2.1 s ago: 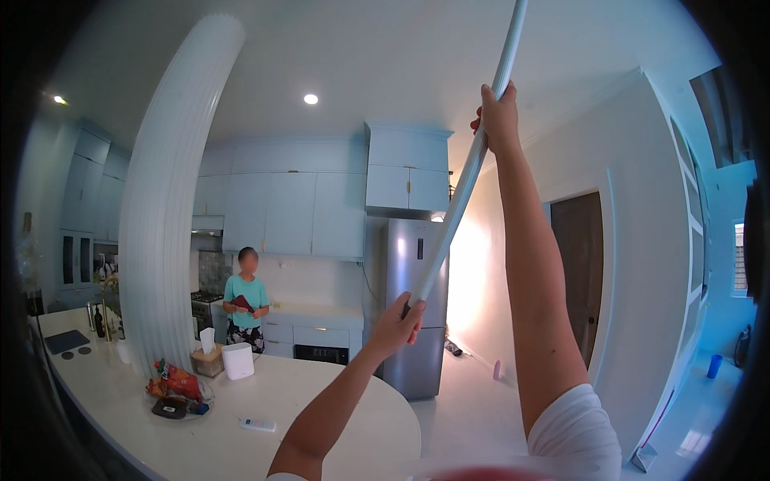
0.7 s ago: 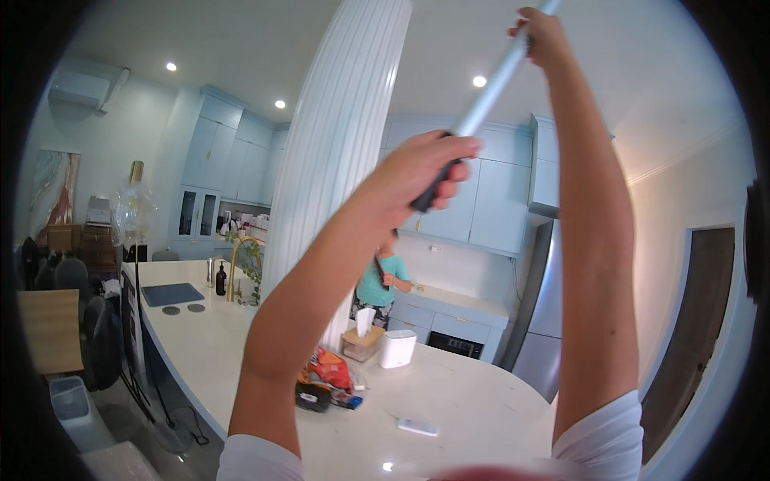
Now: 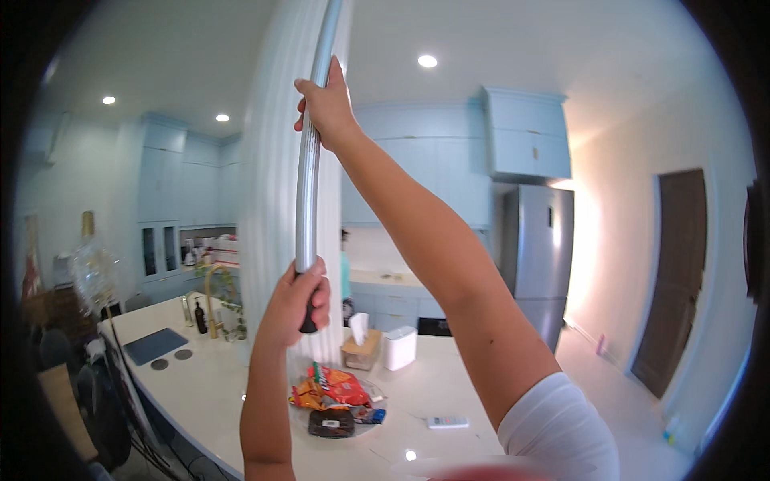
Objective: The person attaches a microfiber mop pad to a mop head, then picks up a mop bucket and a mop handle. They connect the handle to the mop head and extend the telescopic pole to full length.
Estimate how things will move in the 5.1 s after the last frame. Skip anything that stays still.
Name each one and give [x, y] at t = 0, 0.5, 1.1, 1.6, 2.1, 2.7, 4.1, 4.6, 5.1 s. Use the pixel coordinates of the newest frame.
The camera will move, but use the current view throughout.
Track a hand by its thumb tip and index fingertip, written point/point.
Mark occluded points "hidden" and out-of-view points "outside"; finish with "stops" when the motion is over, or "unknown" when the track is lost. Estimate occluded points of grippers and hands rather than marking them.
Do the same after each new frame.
silver telescopic mop pole with black grip: [309, 162] [564, 226] [596, 102] [462, 79] [190, 144] [298, 167] [328, 37] [131, 163] [218, 187]
left hand: [321, 267]/[323, 276] [555, 344]/[545, 338] [613, 136]/[604, 146] [468, 98]/[470, 112] [157, 212]/[175, 212] [325, 308]/[324, 297] [266, 68]/[288, 86] [111, 244]/[124, 242] [238, 327]/[238, 317]
right hand: [305, 91]/[339, 63] [568, 184]/[573, 157] [584, 49]/[590, 51] [470, 17]/[493, 15] [208, 89]/[259, 50] [289, 144]/[330, 100] outside [148, 111]/[189, 60] [210, 163]/[251, 111]

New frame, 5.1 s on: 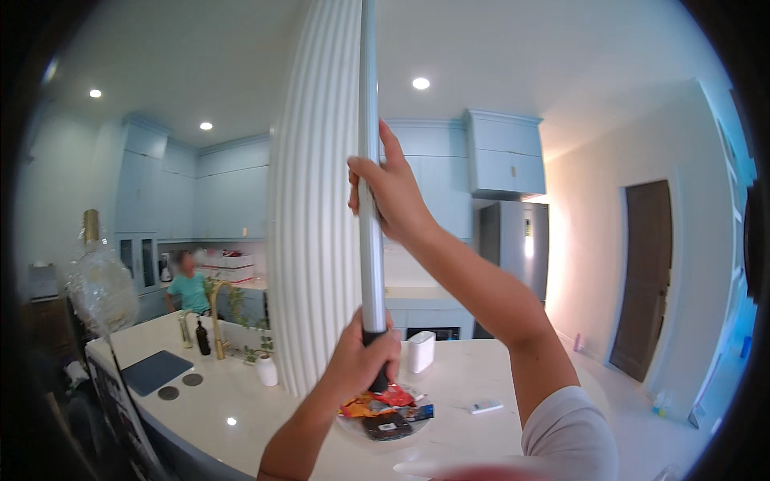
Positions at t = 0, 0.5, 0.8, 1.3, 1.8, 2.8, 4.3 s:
silver telescopic mop pole with black grip: [369, 198] [591, 230] [611, 172] [609, 100] [398, 133] [432, 200] [404, 125]
left hand: [397, 335]/[388, 326] [591, 321]/[582, 313] [623, 207]/[613, 214] [625, 130]/[620, 136] [400, 159]/[409, 174] [449, 322]/[438, 316] [404, 148]/[406, 159]
right hand: [357, 171]/[383, 127] [584, 195]/[593, 169] [606, 123]/[613, 120] [595, 63]/[593, 66] [414, 60]/[442, 49] [425, 210]/[439, 180] [405, 94]/[427, 85]

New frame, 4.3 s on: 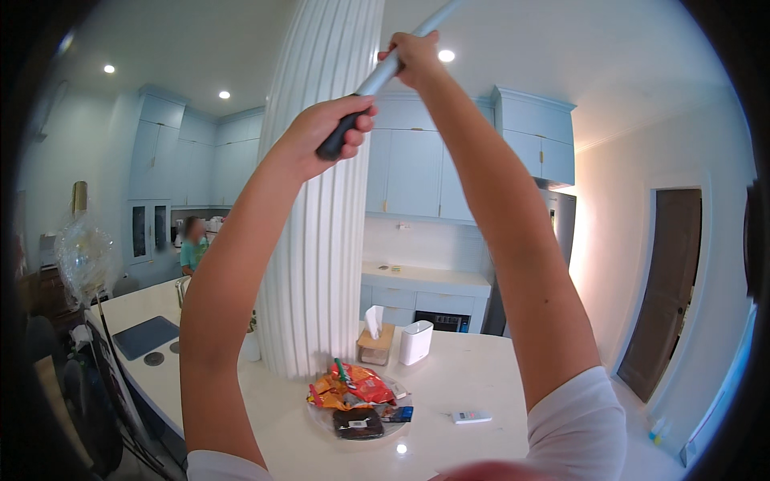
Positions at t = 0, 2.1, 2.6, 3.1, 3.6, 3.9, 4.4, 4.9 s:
silver telescopic mop pole with black grip: [381, 75] [598, 170] [483, 129] [538, 118] [665, 175] [681, 178] [672, 151] [601, 131]
left hand: [367, 98]/[371, 112] [620, 149]/[616, 155] [513, 173]/[507, 172] [586, 160]/[579, 160] [688, 215]/[677, 210] [697, 211]/[691, 210] [690, 181]/[687, 182] [649, 170]/[638, 171]

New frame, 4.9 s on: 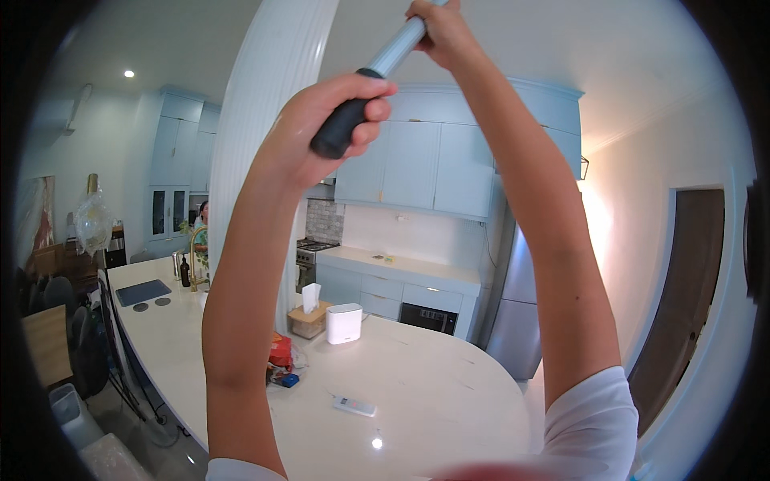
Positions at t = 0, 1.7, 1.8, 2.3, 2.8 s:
silver telescopic mop pole with black grip: [383, 65] [660, 117] [652, 104] [526, 9] [161, 60]
left hand: [373, 78]/[391, 89] [687, 187]/[675, 180] [682, 160]/[673, 160] [561, 38]/[547, 51] [92, 171]/[125, 151]
right hand: [405, 7]/[433, 3] [636, 76]/[635, 79] [628, 61]/[627, 66] outside [190, 15]/outside

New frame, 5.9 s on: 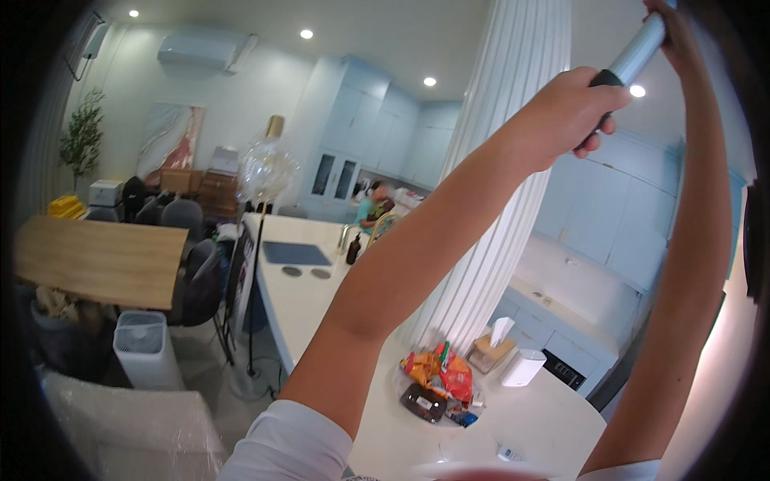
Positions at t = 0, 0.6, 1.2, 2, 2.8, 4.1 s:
silver telescopic mop pole with black grip: [630, 63] [338, 58] [317, 91] [359, 101] [266, 96] [417, 87]
left hand: [627, 100]/[615, 110] [301, 104]/[317, 107] [286, 153]/[297, 155] [331, 146]/[338, 150] [243, 123]/[251, 127] [381, 131]/[388, 131]

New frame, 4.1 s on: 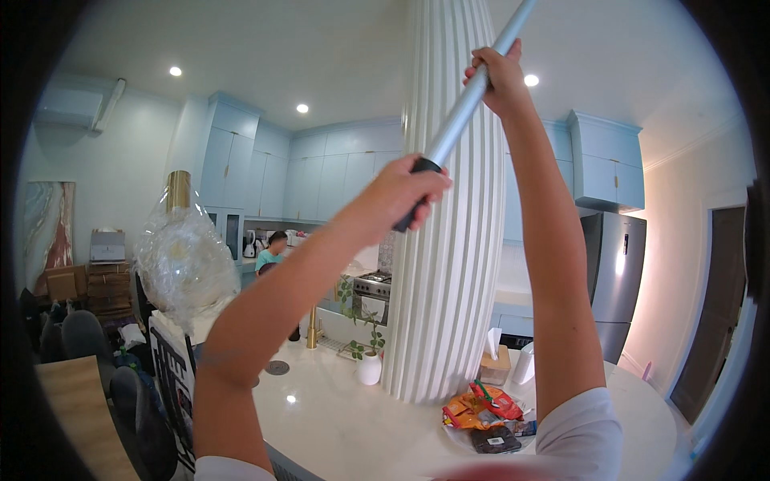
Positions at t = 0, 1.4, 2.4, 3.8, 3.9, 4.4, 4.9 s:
silver telescopic mop pole with black grip: [464, 111] [227, 177] [640, 111] hidden hidden hidden hidden
left hand: [450, 180]/[444, 177] [217, 246]/[220, 237] [674, 229]/[704, 282] unknown
right hand: [475, 54]/[510, 42] [243, 94]/[290, 55] [680, 238]/[709, 172] unknown

